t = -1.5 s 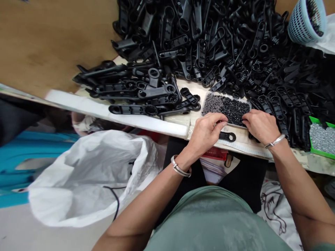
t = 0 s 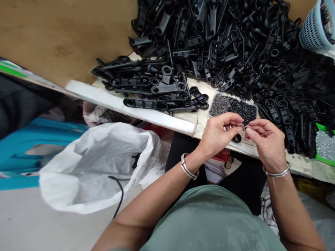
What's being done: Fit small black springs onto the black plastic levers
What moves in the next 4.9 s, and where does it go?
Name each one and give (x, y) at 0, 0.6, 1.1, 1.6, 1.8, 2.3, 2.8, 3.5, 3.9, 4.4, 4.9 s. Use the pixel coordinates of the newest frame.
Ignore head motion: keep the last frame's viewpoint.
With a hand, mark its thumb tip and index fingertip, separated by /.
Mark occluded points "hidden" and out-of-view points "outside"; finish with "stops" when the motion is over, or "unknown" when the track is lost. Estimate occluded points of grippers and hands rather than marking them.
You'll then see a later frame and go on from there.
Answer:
black plastic lever: (235, 138) (235, 138) (234, 138) (236, 141) (236, 140) (237, 140) (241, 141) (242, 141) (237, 140) (234, 141) (233, 142)
small black spring: (244, 128) (244, 128) (248, 129) (246, 141) (244, 142) (247, 142) (246, 144) (243, 143) (246, 143) (241, 141) hidden
left hand: (241, 129)/(243, 122) (241, 130)/(245, 127) (235, 133)/(243, 129) (230, 140)/(232, 144) (230, 141)/(231, 146) (233, 142)/(235, 142) (235, 137)/(238, 139) (238, 136)/(239, 140) (231, 142)/(237, 137) stops
right hand: (244, 130)/(249, 124) (244, 131)/(243, 131) (250, 132)/(246, 131) (249, 142)/(246, 144) (247, 143)/(243, 145) (249, 143)/(247, 145) (249, 146)/(246, 149) (246, 144)/(243, 148) (248, 145)/(245, 147) (242, 143)/(242, 148) (242, 142)/(241, 149)

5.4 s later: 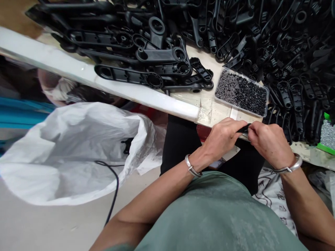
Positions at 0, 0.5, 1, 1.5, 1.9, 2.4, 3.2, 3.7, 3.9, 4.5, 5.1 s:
black plastic lever: (243, 128) (243, 128) (255, 129) (255, 129) (310, 93) hidden hidden hidden hidden hidden hidden
black plastic lever: (202, 73) (202, 73) (202, 73) (202, 73) (202, 73) (203, 67) (245, 89) (249, 121) stops
left hand: (240, 131)/(247, 126) (240, 130)/(246, 124) (253, 134)/(258, 129) (257, 136)/(262, 126) (207, 97)/(208, 94) (211, 76)/(213, 83) (228, 100)/(241, 104) (240, 127)/(246, 121) (241, 128)/(244, 126) (239, 129)/(244, 130) (238, 130)/(245, 130)
right hand: (251, 130)/(251, 135) (248, 130)/(247, 132) (256, 130)/(260, 121) (262, 127)/(262, 112) (314, 90)/(319, 80) unknown

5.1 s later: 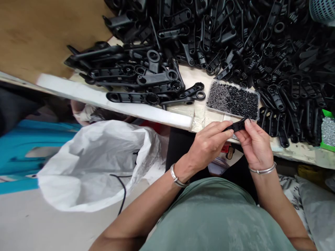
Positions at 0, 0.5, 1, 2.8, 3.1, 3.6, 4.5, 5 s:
black plastic lever: (237, 126) (236, 130) (235, 130) (227, 126) stops
small black spring: hidden hidden hidden (244, 110) (243, 108) (242, 117) (242, 122) (239, 123)
left hand: (228, 135)/(234, 134) (228, 136)/(233, 135) (227, 136)/(232, 135) (216, 95)/(222, 98) (219, 94)/(224, 92) (243, 118)/(239, 109) (242, 125)/(241, 116) (237, 127)/(241, 119)
right hand: (245, 119)/(245, 121) (246, 126)/(242, 123) (244, 125)/(242, 123) (244, 110)/(244, 107) (243, 109)/(243, 106) (243, 121)/(244, 115) (243, 125)/(242, 123) (242, 125)/(236, 126)

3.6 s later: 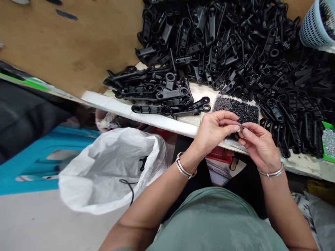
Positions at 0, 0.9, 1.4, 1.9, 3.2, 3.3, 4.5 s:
small black spring: (241, 127) (242, 131) (239, 133) (245, 135) hidden hidden hidden
left hand: (242, 128)/(238, 120) (242, 134)/(241, 126) (237, 136)/(241, 129) (224, 136)/(227, 135) (227, 143)/(234, 142) (228, 143)/(234, 143) (226, 143)/(238, 140)
right hand: (241, 131)/(243, 126) (243, 134)/(242, 132) (242, 135)/(237, 135) (247, 137)/(245, 137) (240, 139)/(237, 145) (240, 139)/(237, 144) (245, 140)/(245, 132)

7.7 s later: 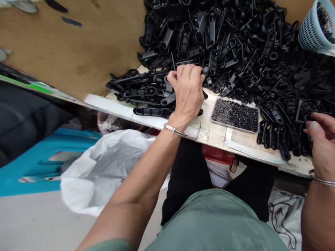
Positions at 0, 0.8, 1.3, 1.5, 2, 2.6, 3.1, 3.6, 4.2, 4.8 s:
black plastic lever: (203, 72) (237, 140) (235, 140) (235, 141) (236, 141) (235, 141) (235, 140) (231, 138) stops
left hand: (202, 78)/(204, 78) (239, 135)/(240, 136) (229, 143)/(234, 136) (232, 144)/(237, 139) (233, 144)/(236, 138) (231, 141)/(236, 137) (230, 142)/(235, 137) (226, 139)/(232, 135) (217, 111)/(218, 116) (223, 111)/(225, 117)

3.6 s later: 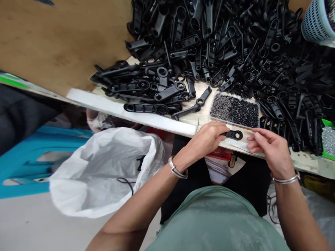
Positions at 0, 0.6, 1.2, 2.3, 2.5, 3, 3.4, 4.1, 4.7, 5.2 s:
small black spring: hidden hidden (248, 116) (241, 119) (239, 120) (241, 122) (242, 124) (245, 126) (246, 136) (240, 136)
left hand: (226, 136)/(232, 132) (216, 107)/(217, 112) (222, 107)/(224, 113) (236, 119)/(235, 110) (236, 121)/(237, 111) (235, 124)/(240, 115) (237, 126)/(243, 119) (227, 133)/(233, 126) (226, 137)/(231, 135) (227, 137)/(229, 140)
right hand: (252, 132)/(251, 130) (245, 116)/(243, 117) (251, 116)/(246, 116) (239, 121)/(243, 116) (239, 122)/(242, 117) (241, 124)/(242, 120) (243, 126)/(239, 125) (246, 128)/(242, 128) (247, 137)/(244, 138) (241, 138)/(240, 140)

